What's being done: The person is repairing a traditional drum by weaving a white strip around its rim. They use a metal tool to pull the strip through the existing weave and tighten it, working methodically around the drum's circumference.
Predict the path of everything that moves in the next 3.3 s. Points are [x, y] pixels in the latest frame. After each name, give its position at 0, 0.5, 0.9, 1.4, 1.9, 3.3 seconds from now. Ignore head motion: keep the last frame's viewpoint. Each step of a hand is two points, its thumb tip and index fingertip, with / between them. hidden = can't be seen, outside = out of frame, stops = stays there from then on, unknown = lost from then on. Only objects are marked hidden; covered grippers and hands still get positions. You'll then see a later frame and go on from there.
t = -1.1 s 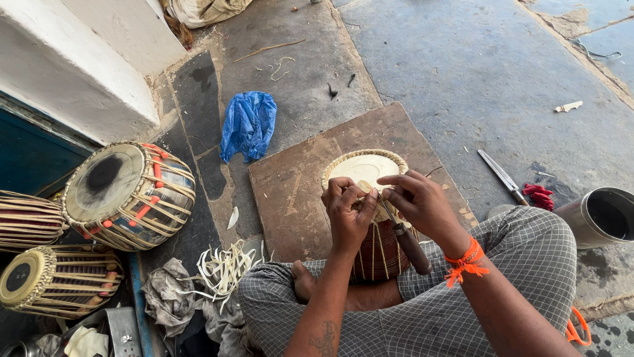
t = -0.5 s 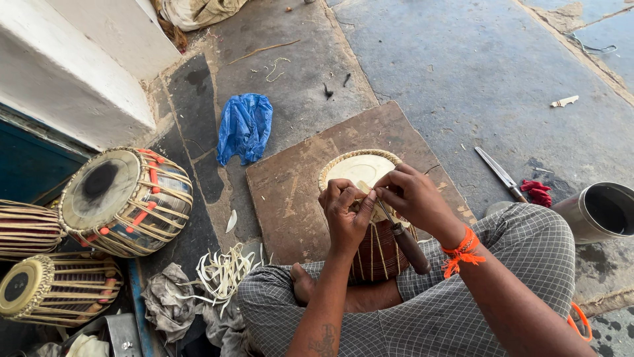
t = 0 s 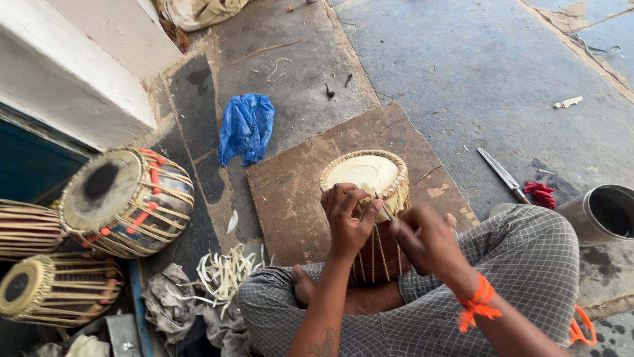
small brown drum with cream head: [368, 210] [379, 216] [369, 203] [375, 210] stops
metal awl with wooden handle: [404, 236] [415, 248] [434, 343] [456, 353] stops
white hide strip: [372, 196] [391, 216] [396, 208] [380, 203] [390, 213] [383, 218]
left hand: [384, 201]/[369, 198] [393, 208]/[388, 199] [371, 186]/[367, 181] [379, 207]/[378, 193] [384, 208]/[381, 197] [383, 215]/[373, 208]
right hand: [396, 222]/[400, 217] [408, 265]/[406, 233] [429, 346]/[419, 329] [392, 212]/[399, 206] [403, 232]/[407, 234] [389, 231]/[402, 232]

